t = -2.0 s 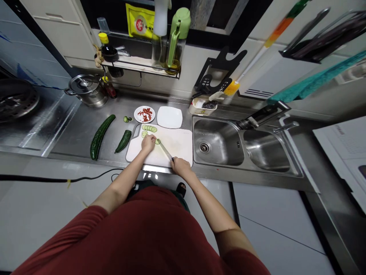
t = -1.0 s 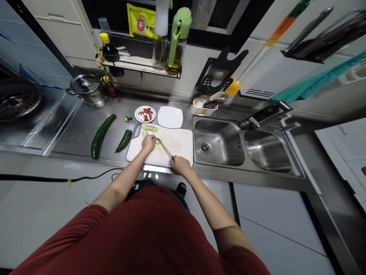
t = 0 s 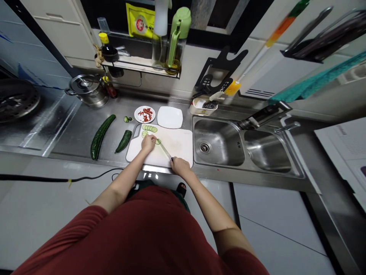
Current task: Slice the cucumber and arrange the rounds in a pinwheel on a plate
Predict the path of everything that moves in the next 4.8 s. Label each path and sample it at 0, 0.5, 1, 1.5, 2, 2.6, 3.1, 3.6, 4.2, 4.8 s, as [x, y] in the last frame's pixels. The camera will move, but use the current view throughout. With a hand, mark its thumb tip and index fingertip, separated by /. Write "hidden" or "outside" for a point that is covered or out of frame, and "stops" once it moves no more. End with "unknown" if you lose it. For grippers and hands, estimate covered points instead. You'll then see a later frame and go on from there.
kitchen knife with black handle: [166, 151] [166, 151] [166, 151] [168, 155] [170, 156] [174, 150] stops
round cucumber slice: [158, 141] [158, 142] [158, 142] [158, 142] [158, 141] [159, 141] [155, 141] [144, 136] [145, 135] hidden
left hand: [154, 139]/[156, 139] [155, 139]/[156, 139] [155, 140]/[156, 139] [154, 140]/[156, 139] [155, 140]/[156, 140] [157, 142]/[157, 140] [154, 141]/[153, 140] [143, 137]/[142, 135] [144, 136]/[144, 134] [155, 132]/[154, 128]
right hand: [171, 161]/[174, 162] [171, 161]/[174, 162] [171, 161]/[174, 162] [174, 166]/[177, 166] [175, 167]/[178, 169] [176, 160]/[179, 164] stops

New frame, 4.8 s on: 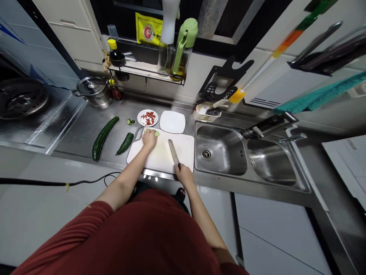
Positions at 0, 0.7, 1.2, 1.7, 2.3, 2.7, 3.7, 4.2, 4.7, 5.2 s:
round cucumber slice: [157, 134] [160, 143] stops
left hand: [156, 136]/[156, 132] [158, 144]/[158, 141] stops

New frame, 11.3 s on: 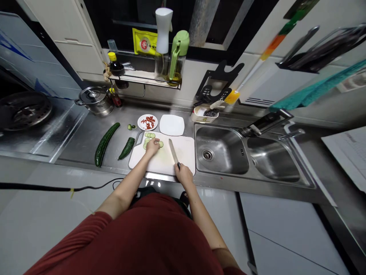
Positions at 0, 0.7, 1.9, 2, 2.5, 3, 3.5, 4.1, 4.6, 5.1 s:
kitchen knife with black handle: [174, 153] [172, 158] [170, 160] [170, 159] [169, 157] [168, 157] [168, 156] [171, 160] [170, 158] [168, 157]

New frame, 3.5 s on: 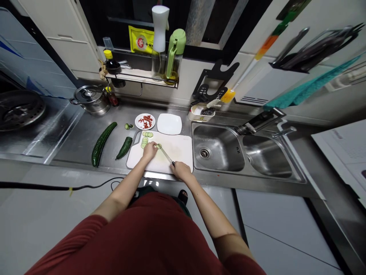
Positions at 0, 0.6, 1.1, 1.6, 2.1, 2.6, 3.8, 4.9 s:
kitchen knife with black handle: [166, 155] [169, 159] [168, 156] [166, 155] [167, 156] [167, 155] [167, 157] [175, 158]
right hand: [171, 165]/[174, 167] [175, 170]/[178, 172] [172, 167]/[176, 169] [171, 165]/[174, 168] [171, 166]/[175, 168] [172, 165]/[175, 167] [171, 167]/[175, 169] [178, 167]/[181, 172]

